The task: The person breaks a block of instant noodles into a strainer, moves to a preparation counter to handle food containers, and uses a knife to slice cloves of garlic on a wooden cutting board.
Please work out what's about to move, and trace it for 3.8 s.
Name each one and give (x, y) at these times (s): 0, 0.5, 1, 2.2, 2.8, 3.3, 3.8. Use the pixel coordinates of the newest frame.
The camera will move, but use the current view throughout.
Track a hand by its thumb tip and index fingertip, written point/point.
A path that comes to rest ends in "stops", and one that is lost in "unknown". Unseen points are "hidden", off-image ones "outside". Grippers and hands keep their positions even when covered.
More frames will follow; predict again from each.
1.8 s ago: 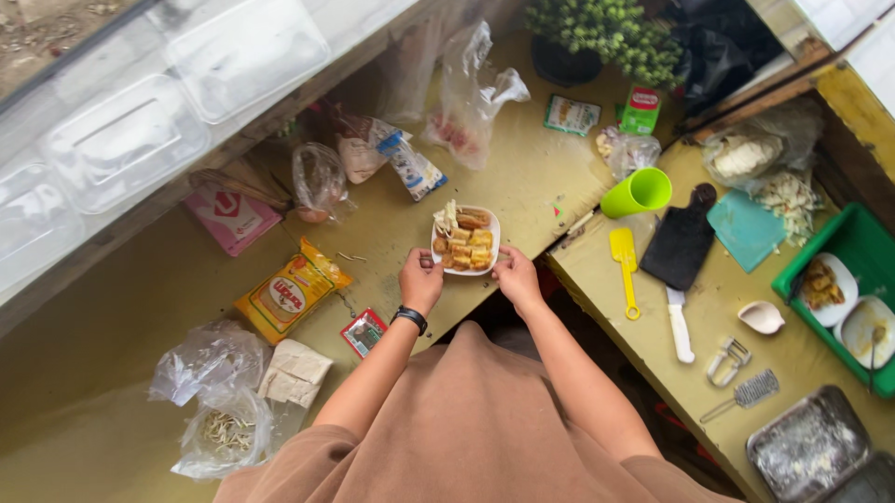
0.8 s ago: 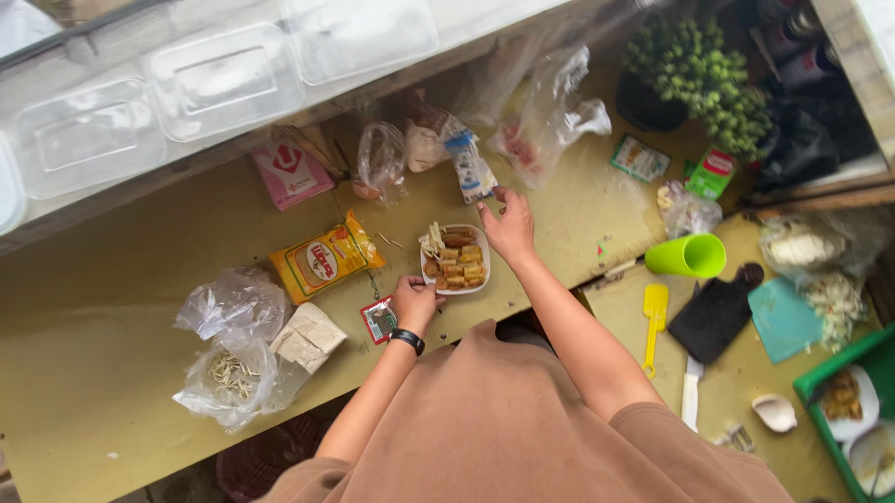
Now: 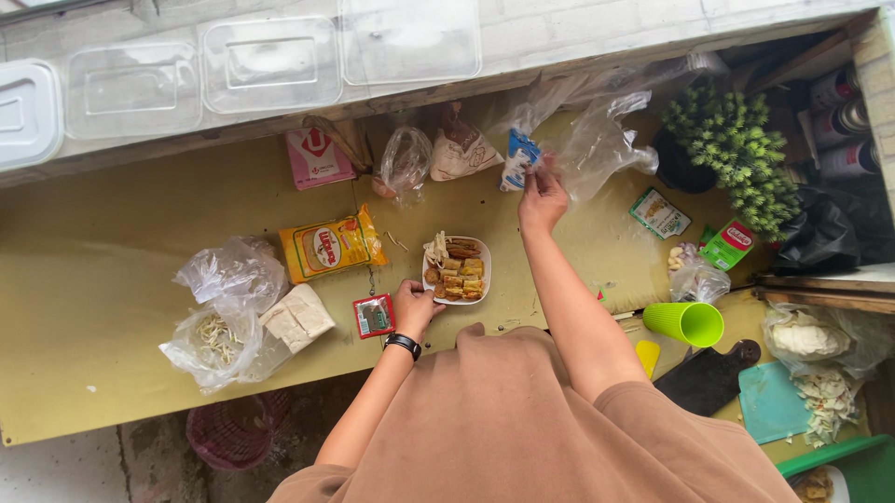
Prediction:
white square bowl of food: (457, 270) (456, 263) (472, 267) (494, 274) stops
blue and white packet: (520, 159) (497, 149) (524, 158) stops
white-handled knife: (676, 432) (676, 432) (676, 432) (676, 432) (676, 432) (695, 442) (670, 473)
yellow plastic spatula: (646, 358) (646, 358) (646, 358) (646, 358) (646, 358) (677, 370) (655, 364)
left hand: (432, 290)/(427, 286) (430, 288)/(426, 282) (458, 293)/(459, 304) (597, 412)/(593, 410) (655, 438)/(657, 427) (661, 423)/(670, 428) (657, 401)/(668, 405)
right hand: (529, 171)/(533, 171) (505, 180)/(519, 167) (534, 283)/(543, 272) (600, 451)/(603, 444) (690, 465)/(719, 473) (685, 461)/(703, 469) outside/(652, 491)

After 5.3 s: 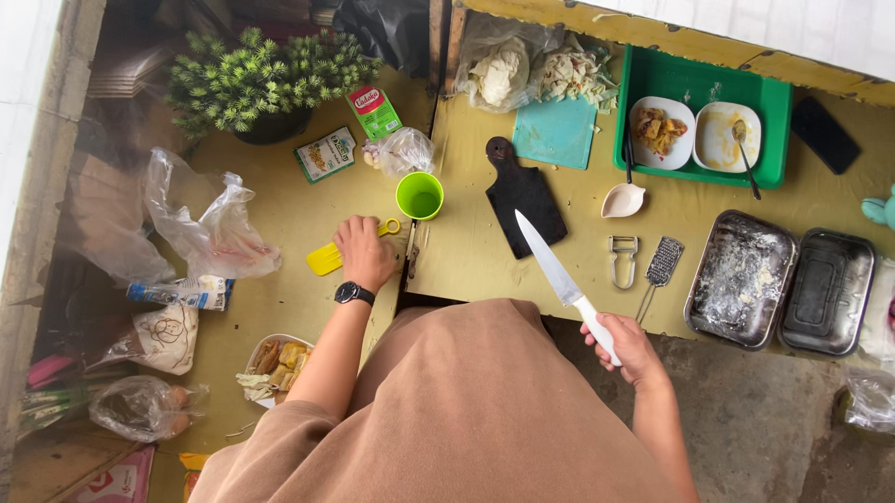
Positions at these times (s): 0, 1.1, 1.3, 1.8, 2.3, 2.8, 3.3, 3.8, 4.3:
white-handled knife: (566, 286) (531, 258) (528, 254) (532, 257) (527, 255) (524, 256) (525, 255) stops
lime green plastic cup: (420, 196) (288, 204) (284, 192) stops
small clear bag of garlic and shallots: (400, 151) (400, 151) (400, 151) (400, 151) (394, 151) (370, 159) stops
garlic clove: hidden hidden hidden hidden hidden hidden hidden (396, 190) (501, 207)
left hand: (383, 241)/(378, 223) (325, 207)/(269, 215) (367, 222)/(341, 215) (386, 183)/(384, 169) (390, 178)/(396, 153) (361, 183)/(353, 167) (372, 186)/(367, 174) (401, 197)/(396, 187) (500, 212)/(500, 200)
right hand: (601, 315)/(587, 329) (550, 295)/(541, 309) (539, 297)/(537, 311) (541, 301)/(539, 314) (538, 298)/(537, 312) (534, 299)/(534, 312) (534, 297)/(535, 311) (535, 295)/(534, 303) (533, 298)/(539, 293)

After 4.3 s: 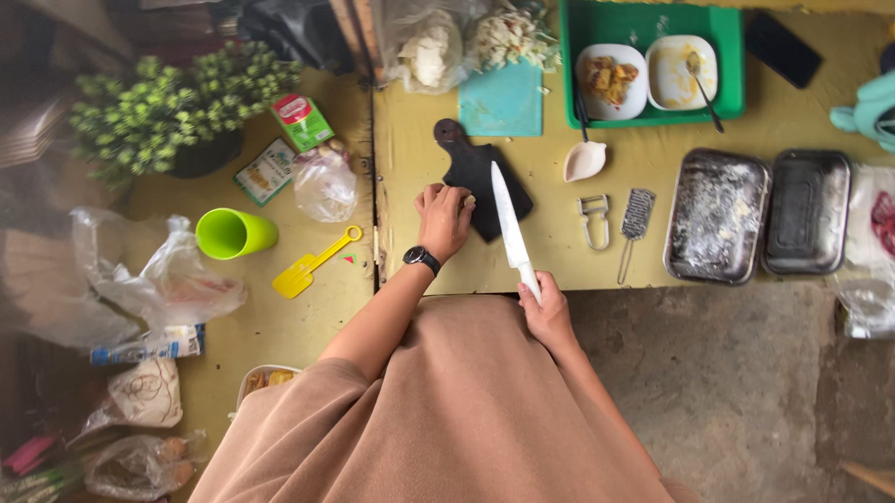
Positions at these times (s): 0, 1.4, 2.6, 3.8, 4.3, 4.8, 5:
white-handled knife: (513, 239) (490, 220) (491, 205) (488, 220) (488, 208) (484, 217) (485, 218)
garlic clove: (470, 201) (483, 188) (486, 186) (482, 185) (481, 187) stops
left hand: (470, 205)/(467, 194) (481, 198)/(481, 182) (479, 199)/(484, 185) (480, 195)/(484, 188) stops
right hand: (522, 285)/(527, 278) (500, 284)/(503, 244) (489, 264)/(500, 230) (484, 281)/(497, 246) (481, 272)/(496, 236) (478, 280)/(492, 245) (477, 281)/(492, 246)

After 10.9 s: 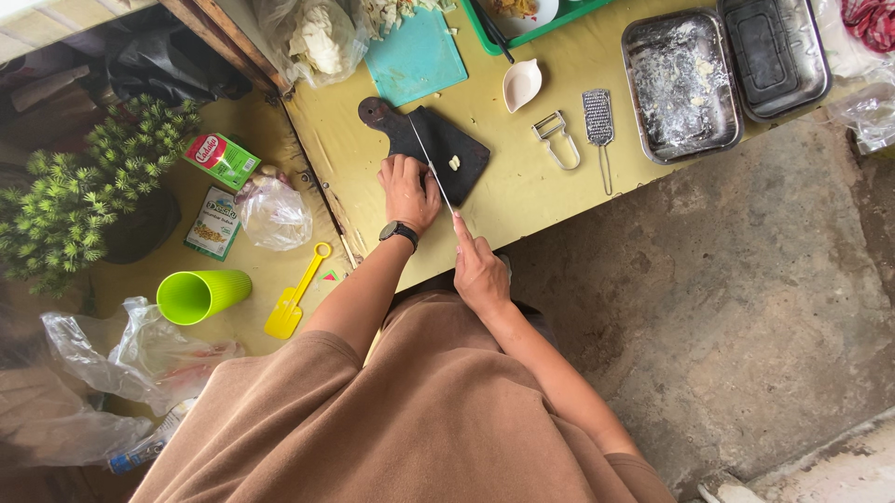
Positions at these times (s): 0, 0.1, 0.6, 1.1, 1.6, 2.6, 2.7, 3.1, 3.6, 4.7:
white-handled knife: (441, 186) (441, 185) (441, 185) (454, 186) (457, 187) (453, 186) (453, 186) (450, 193) (454, 193) (428, 219)
small clear bag of garlic and shallots: (274, 212) (274, 212) (274, 212) (274, 212) (274, 212) (274, 212) (274, 212) (279, 203) (283, 187) (270, 197)
garlic clove: (428, 166) (429, 166) (431, 165) (439, 165) (440, 163) stops
left hand: (428, 176)/(425, 171) (428, 176)/(426, 170) (429, 177)/(426, 171) (427, 170)/(425, 166) (434, 170)/(433, 163) (405, 201)/(400, 190) (376, 209)/(370, 198) (288, 211)/(281, 216) (284, 197)/(269, 175) (274, 206)/(264, 201)

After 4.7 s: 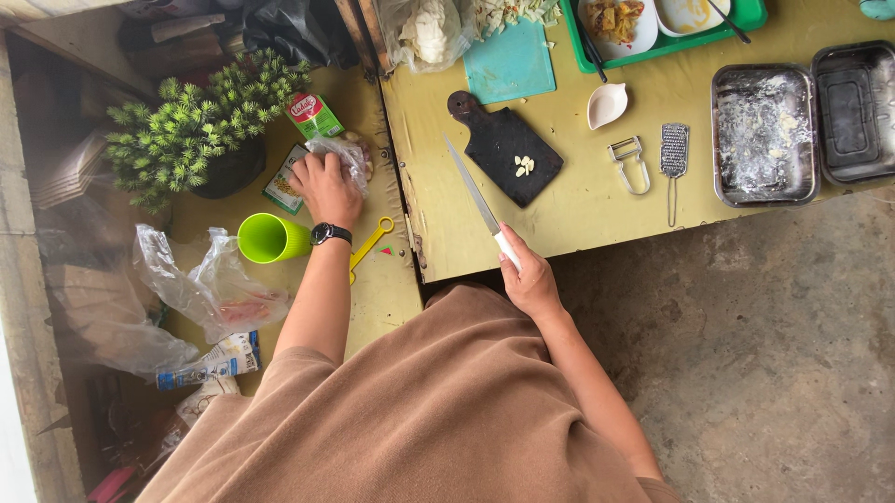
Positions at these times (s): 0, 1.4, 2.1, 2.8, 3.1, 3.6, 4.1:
white-handled knife: (485, 211) (507, 184) stops
left hand: (346, 169)/(338, 163) (495, 176)/(493, 162) (494, 167)/(494, 154) (493, 165)/(495, 155) (493, 166)/(495, 154) (492, 166)/(492, 156) (495, 173)/(496, 160)
right hand: (501, 255)/(503, 222) (511, 238)/(521, 206) (503, 238)/(512, 204) stops

